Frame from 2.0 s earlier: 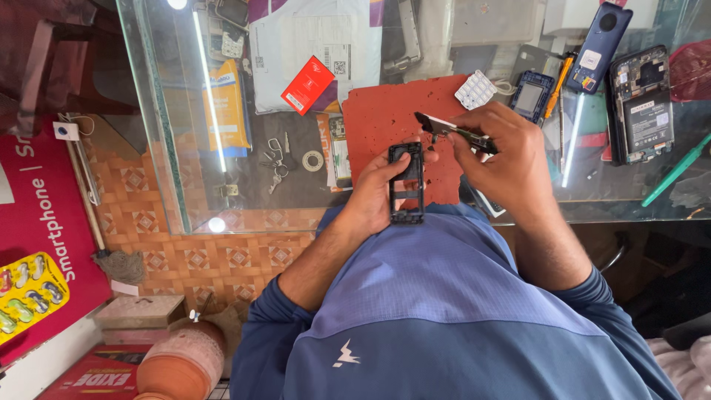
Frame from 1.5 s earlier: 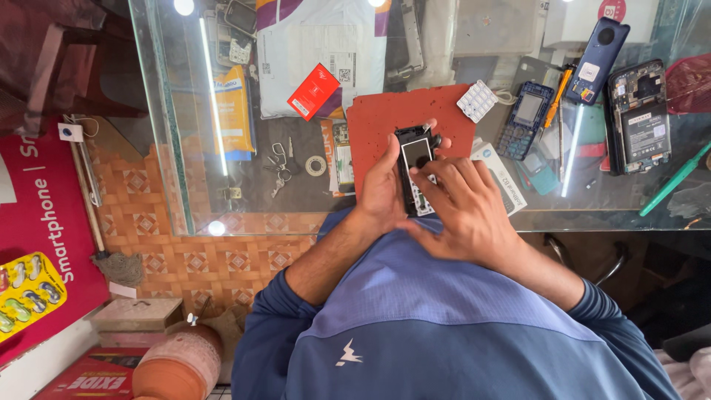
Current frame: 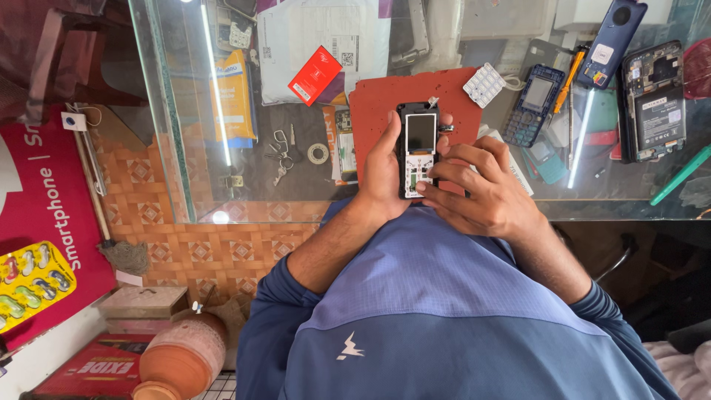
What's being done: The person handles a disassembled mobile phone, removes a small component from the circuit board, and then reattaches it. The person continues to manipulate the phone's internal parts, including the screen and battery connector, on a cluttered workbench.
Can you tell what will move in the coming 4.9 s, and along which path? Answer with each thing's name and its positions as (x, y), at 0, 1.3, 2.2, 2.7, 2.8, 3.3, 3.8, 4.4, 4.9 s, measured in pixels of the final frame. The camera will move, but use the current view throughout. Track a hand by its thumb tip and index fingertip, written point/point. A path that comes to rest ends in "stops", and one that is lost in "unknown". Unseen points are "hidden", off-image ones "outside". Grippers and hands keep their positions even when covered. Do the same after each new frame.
black plastic phone housing: (419, 151) (435, 195) (436, 204) (439, 203) (440, 204) (440, 201) stops
phone circuit board with screen: (420, 154) (437, 198) (437, 205) (441, 207) (442, 209) (438, 215) (438, 213) (440, 205) (439, 202)
left hand: (386, 109)/(444, 119) (435, 185)/(433, 157) (438, 190)/(436, 166) (445, 192)/(437, 166) (446, 196)/(438, 175) (439, 197)/(433, 185) (439, 191)/(431, 181) (441, 184)/(428, 145) (437, 188)/(441, 161)
right hand: (431, 202)/(419, 187) (454, 183)/(460, 168) (453, 188)/(453, 165) (453, 187)/(461, 172) (452, 190)/(459, 176) (459, 202)/(454, 186) (460, 197)/(462, 178) (448, 194)/(453, 189) (451, 191)/(455, 189)

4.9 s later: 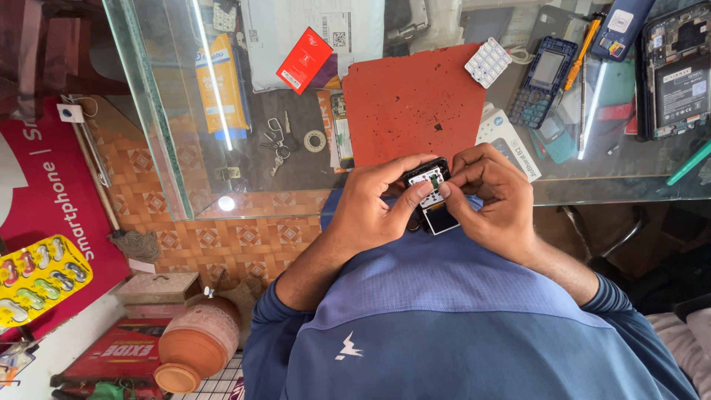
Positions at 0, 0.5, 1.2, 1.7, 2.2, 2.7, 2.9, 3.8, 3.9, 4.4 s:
black plastic phone housing: (431, 194) (434, 193) (435, 195) (437, 196) (441, 199) (448, 196) (445, 195) (443, 179) (444, 178) (430, 149)
phone circuit board with screen: (432, 200) (436, 197) (438, 199) (439, 200) (443, 202) (449, 201) (446, 200) (450, 182) (449, 181) (432, 156)
left hand: (429, 187)/(433, 157) (429, 191)/(436, 155) (430, 187)/(438, 160) (432, 193)/(439, 163) (436, 194)/(444, 165) (440, 199)/(443, 168) (435, 194)/(441, 168) (437, 190)/(431, 184) (442, 185)/(435, 177) (433, 167)/(419, 141)
right hand: (445, 187)/(450, 185) (449, 184)/(452, 184) (454, 181)/(461, 170) (459, 182)/(465, 177) (460, 183)/(462, 178) (457, 182)/(453, 169) (454, 180)/(451, 166) (453, 179)/(454, 163) (457, 174)/(460, 160) (462, 166)/(467, 146)

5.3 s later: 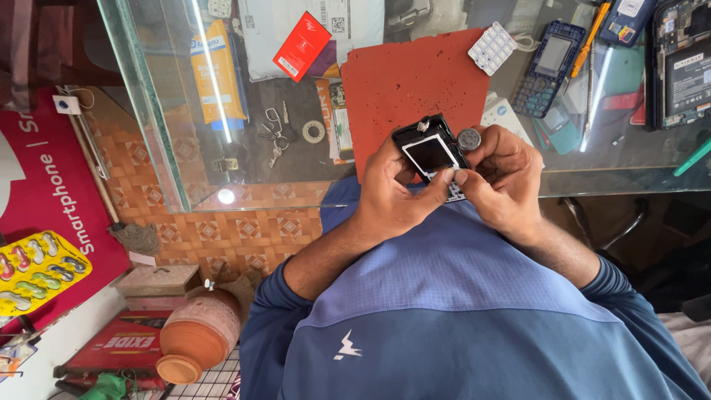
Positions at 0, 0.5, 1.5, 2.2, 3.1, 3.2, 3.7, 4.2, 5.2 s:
phone circuit board with screen: (439, 169) (427, 163) (432, 170) (437, 172) (434, 155) (438, 157) (437, 159) (433, 168) (435, 183)
left hand: (448, 177)/(435, 140) (439, 174)/(425, 124) (441, 184)/(435, 134) (450, 179)/(448, 159) (439, 175)/(434, 139) (442, 178)/(435, 134) (403, 141)/(426, 121) (430, 158)/(438, 125) (443, 168)/(450, 137)
right hand: (461, 172)/(472, 165) (451, 178)/(453, 166) (464, 183)/(462, 162) (460, 182)/(467, 177) (457, 164)/(485, 111) (448, 166)/(466, 109) (456, 168)/(465, 161) (454, 149)/(466, 128) (461, 142)/(471, 137)

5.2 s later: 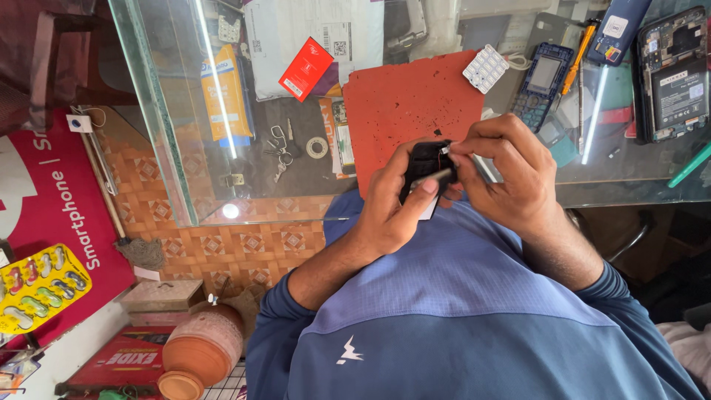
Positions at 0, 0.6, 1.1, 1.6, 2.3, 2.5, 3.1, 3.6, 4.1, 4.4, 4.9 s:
phone circuit board with screen: (429, 190) hidden hidden (433, 202) (427, 202) (424, 203) (436, 210) (437, 206) (431, 208) stops
left hand: (436, 176)/(442, 146) (445, 179)/(441, 169) (444, 176)/(438, 173) (438, 182)/(443, 152) (426, 181)/(433, 145) (424, 183)/(431, 144) (440, 182)/(449, 143) (439, 179)/(431, 129) (439, 179)/(434, 131) (440, 179)/(435, 131) (441, 181)/(426, 138)
right hand: (453, 151)/(462, 146) (459, 168)/(460, 153) (457, 170)/(464, 157) (453, 165)/(465, 153) (467, 186)/(477, 179) (461, 178)/(470, 160) (449, 163)/(448, 160) (441, 173)/(442, 159) (453, 170)/(436, 150) (455, 169)/(438, 153) (462, 174)/(462, 160)

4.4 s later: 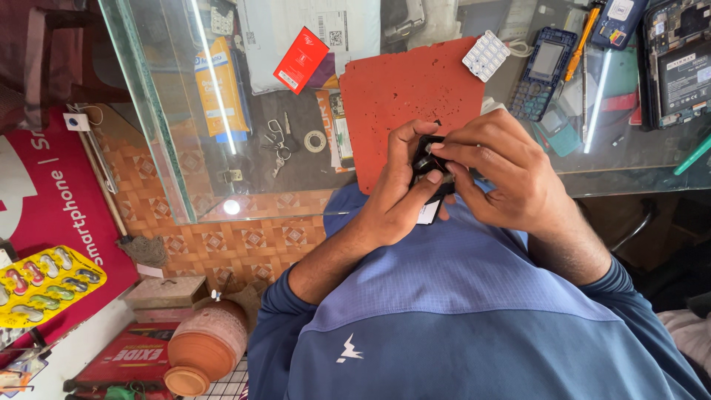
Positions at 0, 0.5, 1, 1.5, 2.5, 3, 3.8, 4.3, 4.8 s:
phone circuit board with screen: (429, 203) (428, 206) (433, 203) (435, 199) (423, 189) (420, 191) (417, 187) (426, 206) (424, 208)
left hand: (437, 173)/(432, 124) (438, 175)/(423, 130) (440, 170)/(438, 150) (440, 168)/(436, 151) (424, 171)/(427, 141) (425, 180)/(423, 150) (445, 177)/(432, 123) (430, 162)/(437, 145) (419, 171)/(435, 146)
right hand: (452, 162)/(434, 146) (460, 167)/(460, 153) (453, 158)/(460, 146) (449, 146)/(459, 136) (459, 157)/(464, 151) (466, 171)/(481, 162) (448, 151)/(463, 147) (450, 177)/(459, 170) (443, 165)/(448, 156)

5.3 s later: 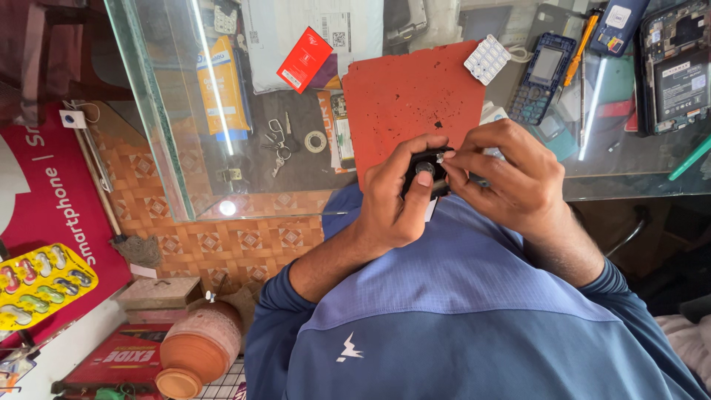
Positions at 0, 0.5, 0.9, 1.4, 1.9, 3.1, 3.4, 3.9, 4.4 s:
left hand: (426, 169)/(437, 138) (428, 178)/(438, 149) (438, 186)/(444, 159) (424, 174)/(436, 149) (430, 180)/(440, 149) (435, 178)/(441, 143) (434, 183)/(442, 145) (434, 184)/(442, 153) (428, 179)/(442, 135)
right hand: (447, 157)/(455, 155) (451, 169)/(470, 145) (451, 174)/(472, 168) (455, 191)/(453, 155) (452, 181)/(454, 153) (446, 158)/(460, 161) (442, 161)/(459, 159) (447, 166)/(459, 147) (443, 168)/(452, 161)

